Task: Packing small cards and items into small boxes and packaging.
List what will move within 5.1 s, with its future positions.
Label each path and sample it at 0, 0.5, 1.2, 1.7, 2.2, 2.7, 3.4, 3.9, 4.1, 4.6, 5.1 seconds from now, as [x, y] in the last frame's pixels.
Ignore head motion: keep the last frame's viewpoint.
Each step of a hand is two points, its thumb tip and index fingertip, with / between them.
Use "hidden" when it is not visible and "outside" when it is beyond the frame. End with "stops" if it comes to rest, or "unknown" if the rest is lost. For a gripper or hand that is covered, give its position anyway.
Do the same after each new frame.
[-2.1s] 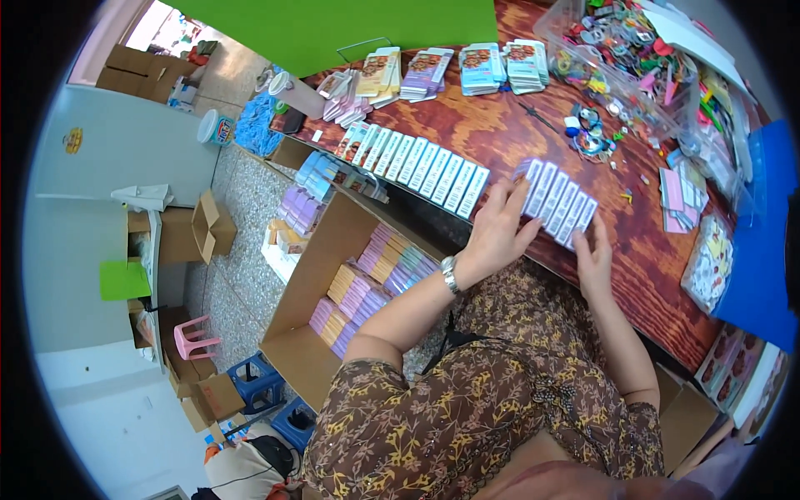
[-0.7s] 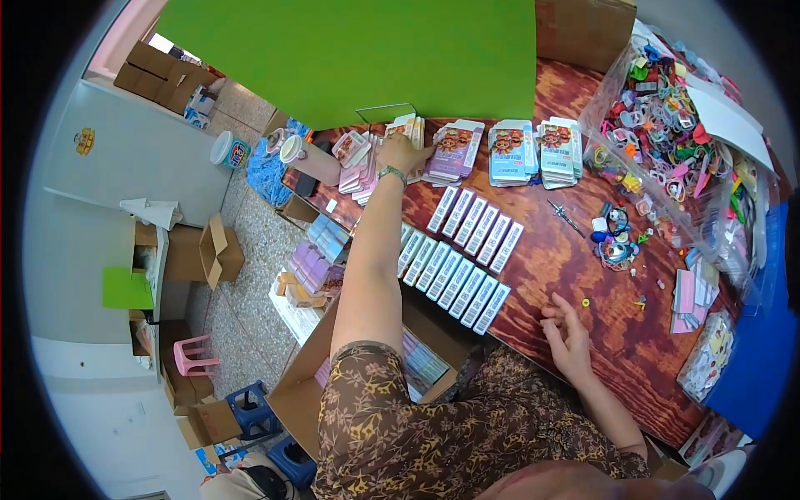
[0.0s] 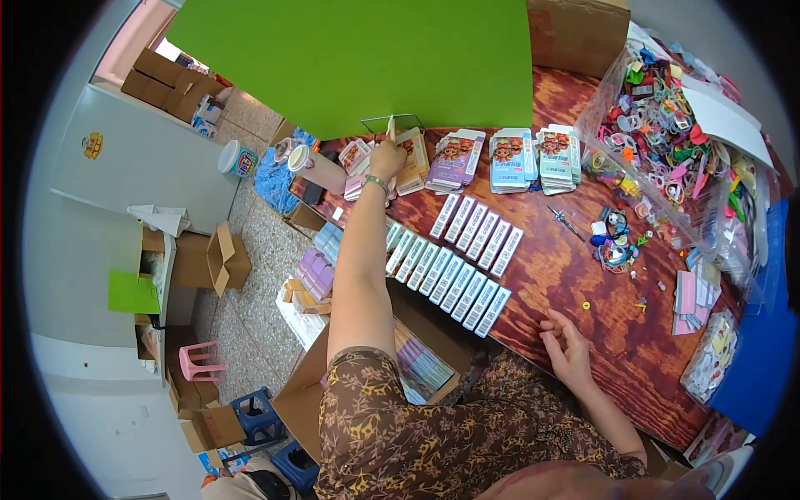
yellow cartoon box 1: hidden hidden [602, 305] [621, 347] [633, 377] [628, 382] [624, 384] [623, 384] [630, 391] [652, 378] [667, 413]
yellow cartoon box 2: hidden hidden hidden hidden hidden hidden hidden hidden hidden [583, 304] [621, 367]
flat yellow cartoon box blank: hidden [489, 159] [540, 306] [546, 327] hidden hidden hidden hidden hidden hidden hidden
left hand: [405, 150]/[395, 152] [460, 200]/[465, 164] [590, 317]/[582, 266] [610, 334]/[600, 292] [614, 359]/[620, 340] [613, 363]/[629, 340] [607, 364]/[625, 341] [608, 363]/[624, 338] [612, 373]/[632, 343] [580, 318]/[567, 265] [598, 354]/[613, 336]
right hand: [547, 335]/[550, 312] [559, 298]/[564, 264] [601, 303]/[619, 272] [618, 348]/[636, 336] [632, 370]/[641, 353] [629, 366]/[634, 350] [628, 372]/[637, 352] [621, 378]/[634, 358] [622, 370]/[637, 351] [671, 351]/[685, 334] [602, 369]/[611, 353]

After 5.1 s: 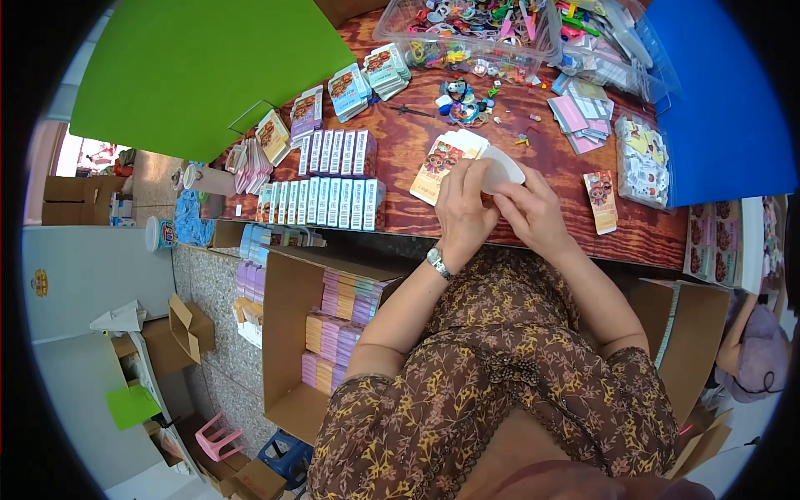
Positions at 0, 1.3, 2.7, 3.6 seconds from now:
yellow cartoon box 2: [499, 174] [501, 191] [568, 179] [568, 179]
yellow cartoon box 3: [441, 166] [441, 166] [493, 169] [496, 188]
right hand: [498, 199]/[494, 177] [519, 202]/[514, 170] [499, 194]/[496, 167] [510, 180]/[504, 169]

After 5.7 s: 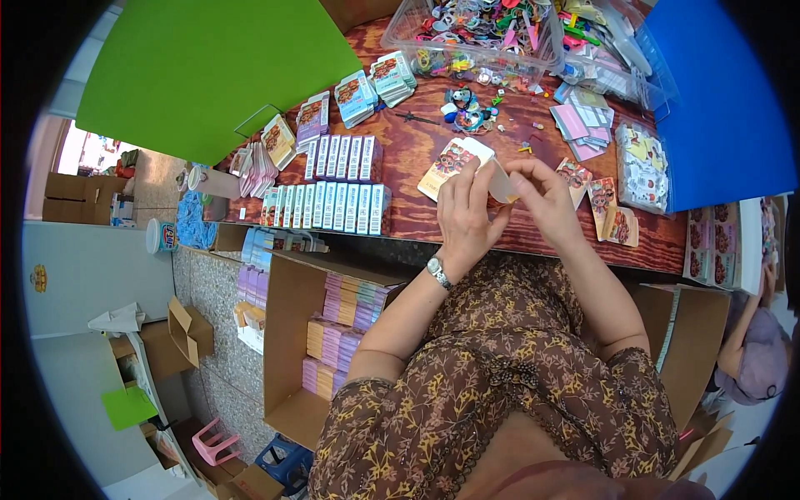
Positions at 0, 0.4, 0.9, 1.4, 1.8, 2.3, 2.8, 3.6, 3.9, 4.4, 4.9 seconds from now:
yellow cartoon box 4: [499, 182] [494, 188] [495, 192] [526, 190] [561, 176] stops
yellow cartoon box 5: [448, 166] [448, 166] [448, 166] [448, 166] [464, 152] [461, 161] [474, 161] [495, 175] [483, 180] [486, 181] [493, 182]
left hand: [502, 203]/[488, 161] [496, 205]/[476, 161] [497, 208]/[478, 164] [515, 208]/[486, 157] [475, 180]/[438, 143] [487, 178]/[438, 142] [502, 171]/[450, 142] [496, 199]/[481, 161] [491, 205]/[472, 158] [481, 203]/[467, 156] [490, 201]/[473, 157]
right hand: [513, 176]/[503, 171] [510, 185]/[505, 169] [516, 198]/[509, 167] [560, 175]/[560, 152] [603, 155]/[610, 130] [504, 174]/[495, 152] [512, 180]/[507, 156] [525, 161]/[516, 150] [504, 182]/[499, 164] [510, 191]/[502, 172] [508, 198]/[504, 174]

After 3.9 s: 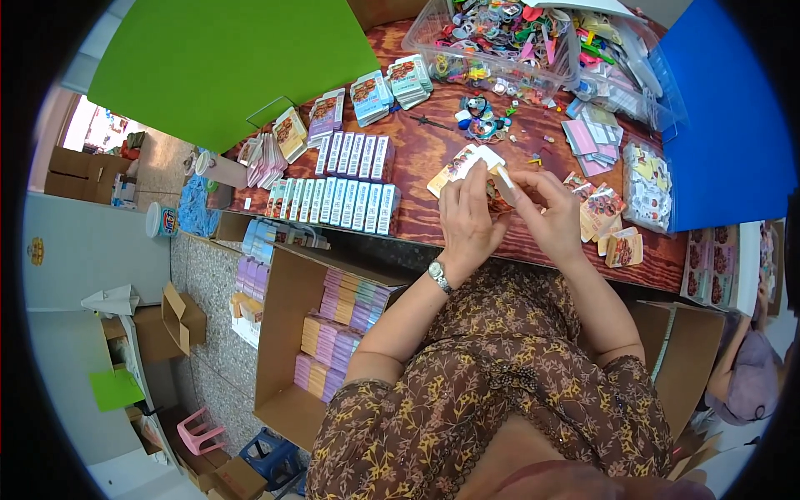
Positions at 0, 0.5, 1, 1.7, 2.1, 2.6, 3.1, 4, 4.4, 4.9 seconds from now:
yellow cartoon box 5: [499, 187] [501, 189] [507, 190] [564, 189] hidden hidden hidden [577, 184] stops
yellow cartoon box 6: [455, 169] [455, 169] [455, 169] [471, 160] [489, 176] [498, 184] [506, 189] [502, 199] [530, 197] [595, 190]
flat yellow cartoon box blank: hidden hidden hidden hidden [457, 175] [457, 175] [457, 175] [457, 175] [457, 175] [470, 163]
left hand: [500, 213]/[487, 165] [491, 210]/[483, 163] [500, 209]/[488, 165] [484, 190]/[446, 147] [500, 198]/[465, 163] [508, 208]/[489, 170] [507, 212]/[501, 179] [498, 217]/[483, 171] [524, 229]/[509, 178] [460, 188]/[452, 167]
right hand: [516, 191]/[513, 174] [521, 201]/[515, 182] [519, 208]/[517, 184] [561, 181]/[563, 154] [510, 196]/[511, 174] [514, 202]/[512, 192] [525, 192]/[519, 180] [522, 212]/[517, 183] [547, 203]/[545, 178] [623, 177]/[634, 158]

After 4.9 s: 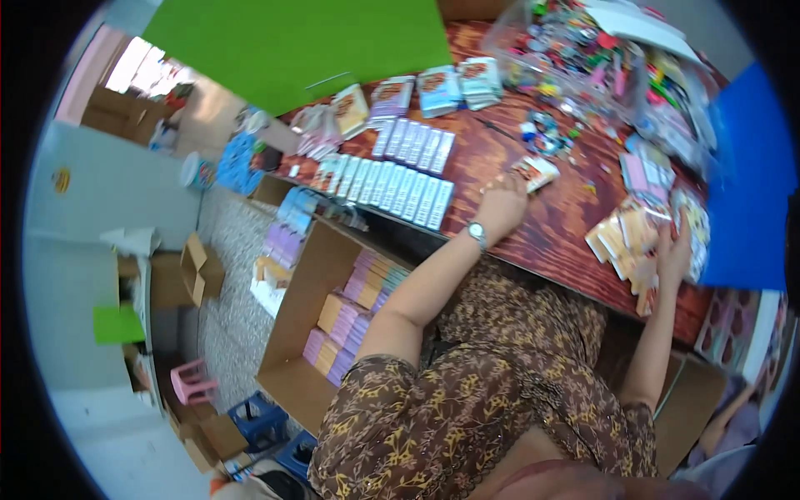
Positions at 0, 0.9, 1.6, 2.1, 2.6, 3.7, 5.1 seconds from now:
yellow cartoon box 6: [640, 229] [632, 243] [580, 208] [549, 201] [549, 190] [541, 214] [530, 205]
flat yellow cartoon box blank: [530, 176] [367, 102] [355, 110] stops
pink card packet: [635, 172] [635, 172] [635, 172] [632, 175] [637, 180] [573, 207] hidden
left hand: [514, 198]/[511, 176] [375, 91]/[366, 73] [589, 233]/[588, 173] [563, 230]/[548, 185] [566, 220]/[553, 191] [542, 231]/[533, 191] [534, 228]/[514, 186]
right hand: [668, 223]/[681, 207] [645, 223]/[657, 209] [607, 189]/[606, 176] [635, 183]/[644, 184] [644, 183]/[648, 182] [587, 206]/[582, 194] [579, 139]/[576, 132]

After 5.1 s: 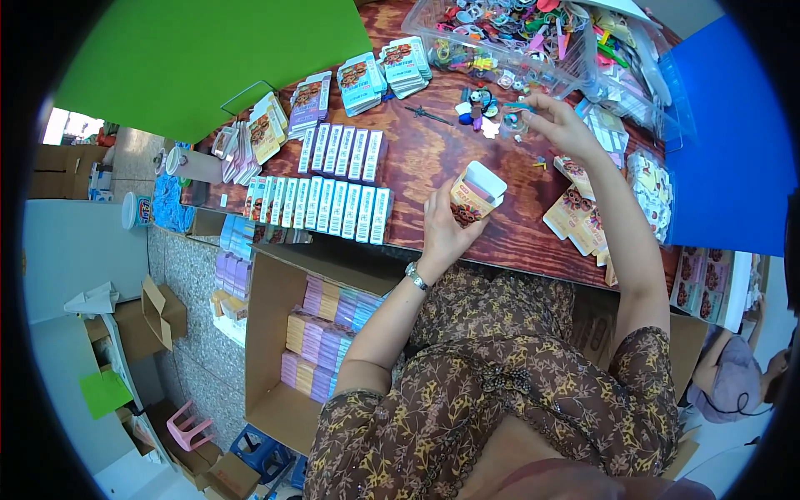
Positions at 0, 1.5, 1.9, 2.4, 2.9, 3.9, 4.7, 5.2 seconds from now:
yellow cartoon box 6: [475, 195] [496, 198] [503, 199] [506, 201] [503, 204] [503, 204] [513, 210] [516, 214]
small teal trinket: [519, 107] [520, 174] [527, 170] [522, 195] [530, 190] hidden hidden hidden
left hand: [483, 218]/[454, 178] [495, 221]/[472, 176] [499, 225]/[478, 178] [507, 226]/[486, 178] [513, 227]/[488, 185] [508, 225]/[489, 181] [516, 231]/[501, 188] [517, 234]/[504, 190]
right hand: [521, 115]/[516, 107] [528, 181]/[522, 164] [534, 180]/[530, 163] [526, 200]/[524, 186] [533, 199]/[533, 183] [636, 207]/[638, 198] [650, 192]/[647, 183] [648, 191]/[648, 184]

